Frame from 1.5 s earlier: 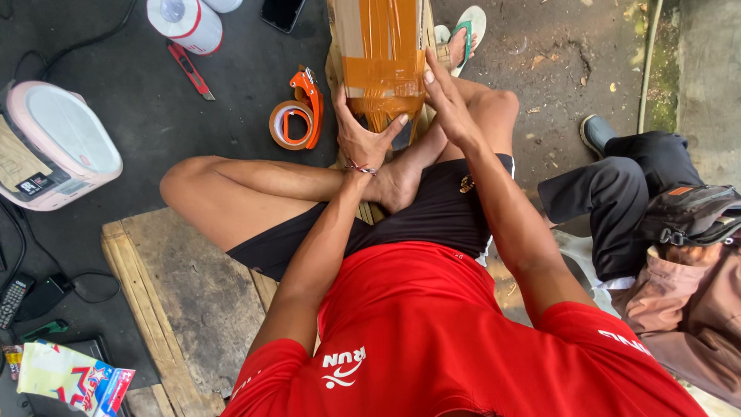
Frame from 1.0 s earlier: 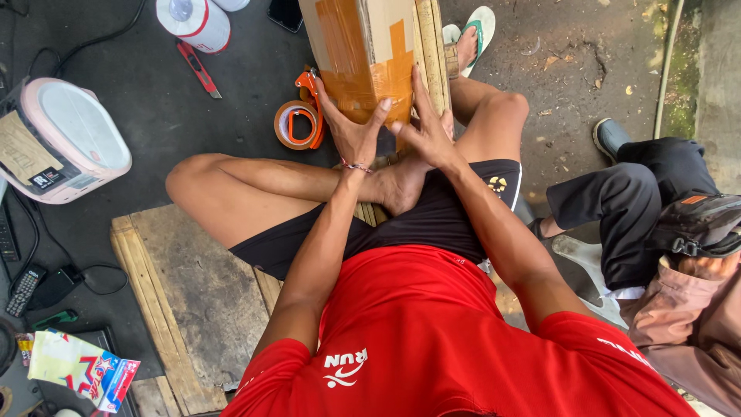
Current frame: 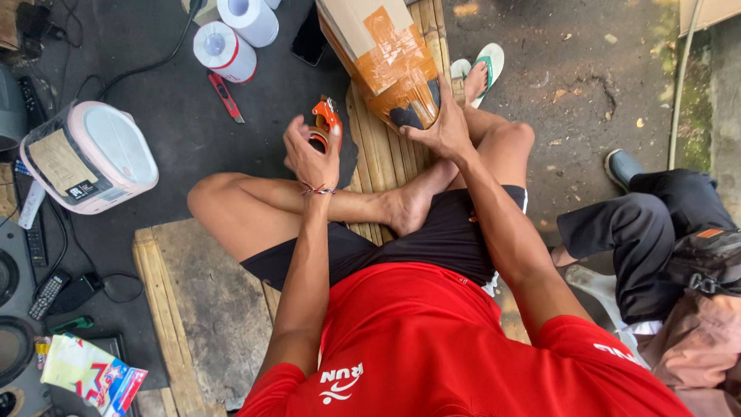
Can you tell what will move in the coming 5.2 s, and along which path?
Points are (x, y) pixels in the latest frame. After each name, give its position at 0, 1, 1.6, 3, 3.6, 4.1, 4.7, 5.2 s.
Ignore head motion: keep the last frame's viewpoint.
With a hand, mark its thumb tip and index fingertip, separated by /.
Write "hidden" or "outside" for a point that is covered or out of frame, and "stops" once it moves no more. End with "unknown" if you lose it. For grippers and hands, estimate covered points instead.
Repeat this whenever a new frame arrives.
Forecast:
cardboard box wrapped in brown tape: (380, 52) (364, 62) (416, 63) (450, 94) (461, 80) (446, 87) (408, 71) (415, 100)
left hand: (338, 129)/(304, 118) (347, 74)/(299, 65) (427, 125)/(368, 82) (429, 161)/(387, 74) (422, 159)/(391, 68) (421, 164)/(381, 84) (419, 150)/(386, 101) (420, 160)/(415, 142)
right hand: (405, 130)/(443, 67) (392, 136)/(437, 72) (434, 120)/(485, 57) (431, 144)/(484, 138) (434, 144)/(484, 126) (412, 160)/(435, 135) (479, 132)/(522, 93) (429, 159)/(443, 126)

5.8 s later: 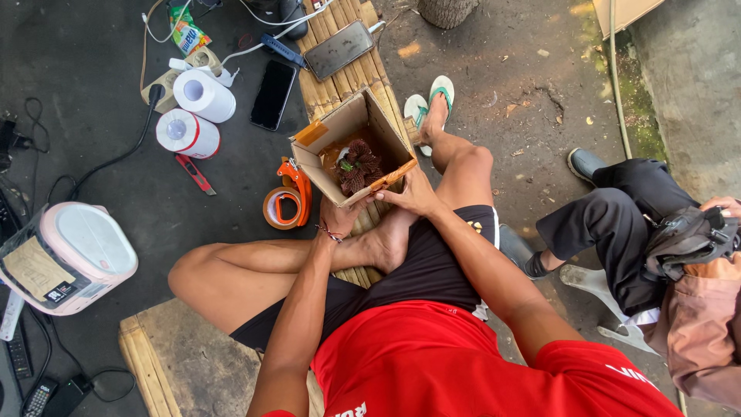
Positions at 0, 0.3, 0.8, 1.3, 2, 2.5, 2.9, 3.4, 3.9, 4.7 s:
cardboard box wrapped in brown tape: (353, 148) (353, 149) (353, 148) (354, 148) (354, 146) (355, 147) (357, 146) (341, 119) (348, 105) (339, 124)
left hand: (372, 197)/(366, 185) (373, 197)/(367, 185) (373, 197)/(367, 184) (374, 197)/(368, 184) (373, 197)/(369, 185) (374, 196)/(368, 184) (375, 195)/(368, 182) (361, 180)/(342, 164) (367, 176)/(349, 167) (293, 206)/(284, 205)
right hand: (378, 197)/(385, 153) (378, 197)/(387, 154) (377, 197)/(385, 156) (378, 197)/(386, 156) (378, 196)/(384, 161) (379, 196)/(385, 160) (379, 195)/(385, 161) (377, 198)/(383, 138) (378, 177)/(408, 106) (378, 183)/(405, 110)

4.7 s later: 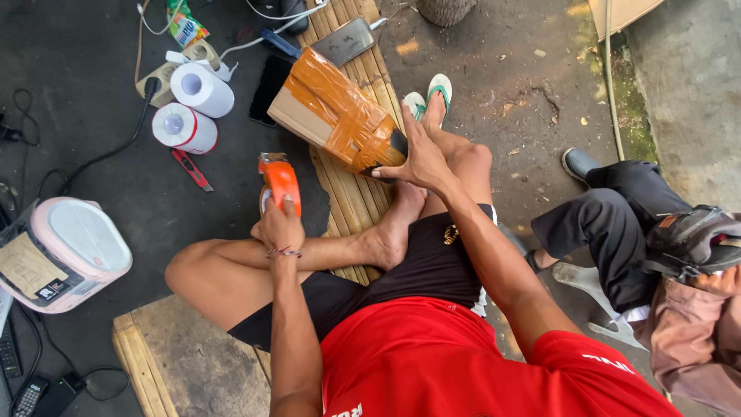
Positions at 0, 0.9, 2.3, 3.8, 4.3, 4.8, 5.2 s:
cardboard box wrapped in brown tape: (338, 114) (322, 118) (329, 121) (323, 101) (317, 119) (332, 109) (352, 92)
orange tape dispenser with brown tape: (278, 189) (348, 212) (352, 198) (379, 149) (348, 189) (375, 172) (413, 136)
left hand: (288, 197)/(279, 195) (349, 237)/(339, 232) (353, 211)/(341, 202) (382, 161)/(363, 161) (347, 203)/(336, 191) (375, 181)/(362, 186) (415, 144)/(392, 156)
right hand: (376, 176)/(406, 101) (395, 155)/(377, 153) (390, 116)/(398, 105) (370, 152)/(379, 119) (372, 179)/(375, 134) (392, 168)/(390, 128) (409, 158)/(429, 106)

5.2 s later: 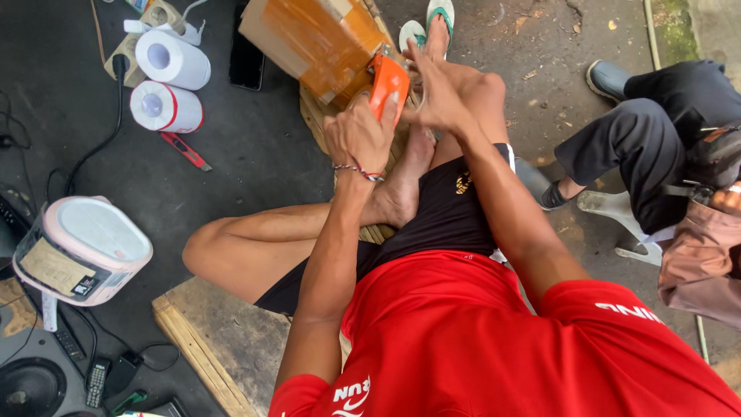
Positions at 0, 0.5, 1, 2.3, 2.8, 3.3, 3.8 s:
cardboard box wrapped in brown tape: (318, 44) (325, 44) (299, 78) (316, 87) (294, 80) (297, 85) (309, 96)
orange tape dispenser with brown tape: (386, 89) (359, 99) (358, 119) (337, 144) (335, 110) (340, 105) (345, 124)
left hand: (394, 96)/(372, 113) (360, 115)/(339, 118) (365, 124)/(348, 139) (343, 151)/(330, 160) (338, 122)/(329, 140) (343, 113)/(331, 135) (346, 129)/(336, 145)
right hand: (394, 111)/(407, 46) (355, 92)/(376, 57) (371, 122)/(369, 70) (385, 81)/(384, 71) (359, 123)/(359, 52) (345, 119)/(348, 67) (374, 121)/(367, 71)

